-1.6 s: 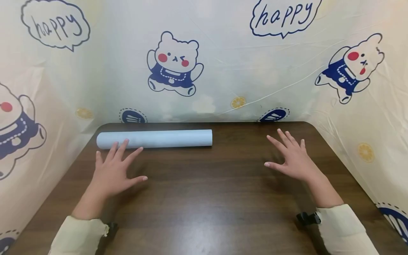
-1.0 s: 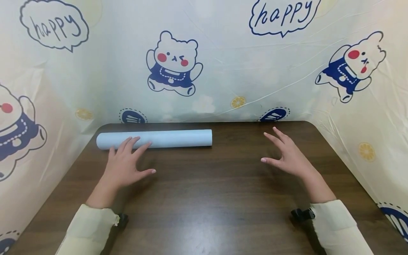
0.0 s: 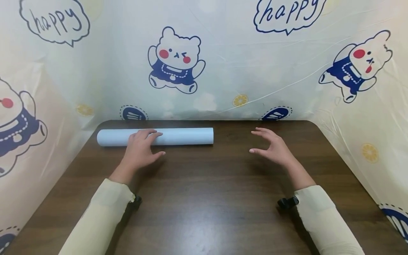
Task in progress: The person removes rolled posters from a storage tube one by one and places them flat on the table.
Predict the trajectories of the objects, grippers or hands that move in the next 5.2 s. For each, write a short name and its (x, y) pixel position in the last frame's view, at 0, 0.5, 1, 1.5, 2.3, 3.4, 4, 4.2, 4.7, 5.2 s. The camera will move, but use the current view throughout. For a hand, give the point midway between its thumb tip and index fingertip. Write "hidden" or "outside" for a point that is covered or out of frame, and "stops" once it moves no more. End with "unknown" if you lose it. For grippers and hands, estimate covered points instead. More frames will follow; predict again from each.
light blue storage tube: (156, 137) (156, 137) (156, 137) (156, 137) (155, 141) (171, 144) (174, 147) (173, 146) (169, 145) (167, 144)
left hand: (156, 143) (161, 140) (164, 137) (167, 138) (167, 141) (179, 146) (183, 149) (182, 149) (179, 149) (176, 147)
right hand: (246, 142) (240, 142) (235, 141) (231, 139) (228, 140) (224, 147) (227, 149) stops

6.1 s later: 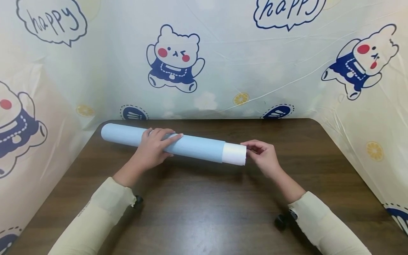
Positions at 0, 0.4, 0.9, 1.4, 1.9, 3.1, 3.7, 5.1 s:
light blue storage tube: (162, 142) (159, 142) (156, 142) (155, 142) (152, 144) (157, 147) (150, 147) (153, 146)
Max Verstappen racing poster: (234, 154) (235, 154) (237, 153) (237, 152) (236, 151) (237, 151) (239, 149) (245, 152)
right hand: (238, 148) (241, 148) (245, 147) (248, 146) (248, 139) (230, 153) (242, 151) (230, 152)

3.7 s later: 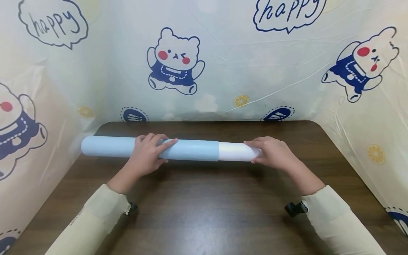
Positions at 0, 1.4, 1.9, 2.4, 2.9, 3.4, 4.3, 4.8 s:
light blue storage tube: (150, 149) (153, 148) (153, 149) (151, 150) (148, 150) (145, 152) (136, 151) (127, 152)
Max Verstappen racing poster: (239, 152) (245, 154) (246, 155) (246, 156) (247, 155) (250, 157) (261, 156) (270, 155)
left hand: (166, 151) (172, 151) (172, 153) (169, 153) (165, 153) (162, 154) (153, 152) (144, 151)
right hand: (242, 153) (230, 154) (233, 155) (238, 156) (245, 156) (251, 157) (263, 157) (274, 157)

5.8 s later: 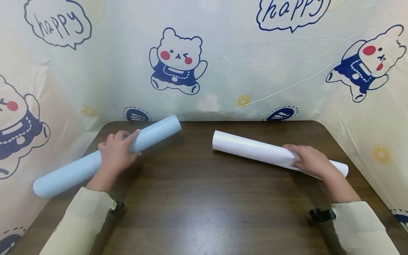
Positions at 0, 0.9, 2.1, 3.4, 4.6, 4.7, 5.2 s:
light blue storage tube: (115, 154) (96, 160) (85, 163) stops
Max Verstappen racing poster: (279, 156) (278, 153) (275, 153) (243, 140) (223, 136) (223, 139) (224, 152)
left hand: (132, 141) (110, 142) (99, 144) (174, 140) (210, 134) (211, 135) (206, 143)
right hand: (282, 157) (281, 155) (279, 155) (258, 147) (225, 139) (224, 141) (224, 144)

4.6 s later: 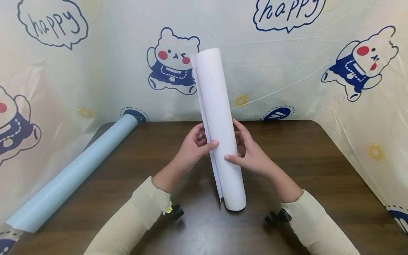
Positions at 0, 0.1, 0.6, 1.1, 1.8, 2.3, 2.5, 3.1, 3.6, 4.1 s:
Max Verstappen racing poster: (221, 135) (221, 138) (222, 151) (226, 165) (223, 171) (224, 172) (225, 171) (227, 171) (227, 173) (224, 174)
left hand: (208, 133) (209, 134) (204, 143) (201, 153) (195, 157) (189, 161) (187, 162) (182, 163) (174, 163) (165, 162)
right hand: (223, 138) (222, 140) (222, 143) (218, 156) (215, 171) (221, 178) (227, 180) (240, 182) (249, 176) (252, 174)

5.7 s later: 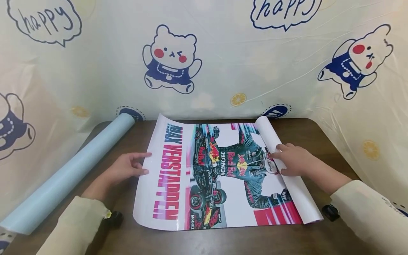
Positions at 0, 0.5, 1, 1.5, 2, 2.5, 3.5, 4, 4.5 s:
Max Verstappen racing poster: (221, 169) (225, 169) (232, 170) (233, 169) (235, 169) (238, 169) (234, 165) stops
left hand: (144, 162) (144, 163) (144, 166) (143, 171) (143, 175) (141, 174) (143, 173) (144, 175) (144, 171)
right hand: (270, 167) (285, 162) (302, 160) (309, 168) (313, 170) (323, 167) (311, 170) stops

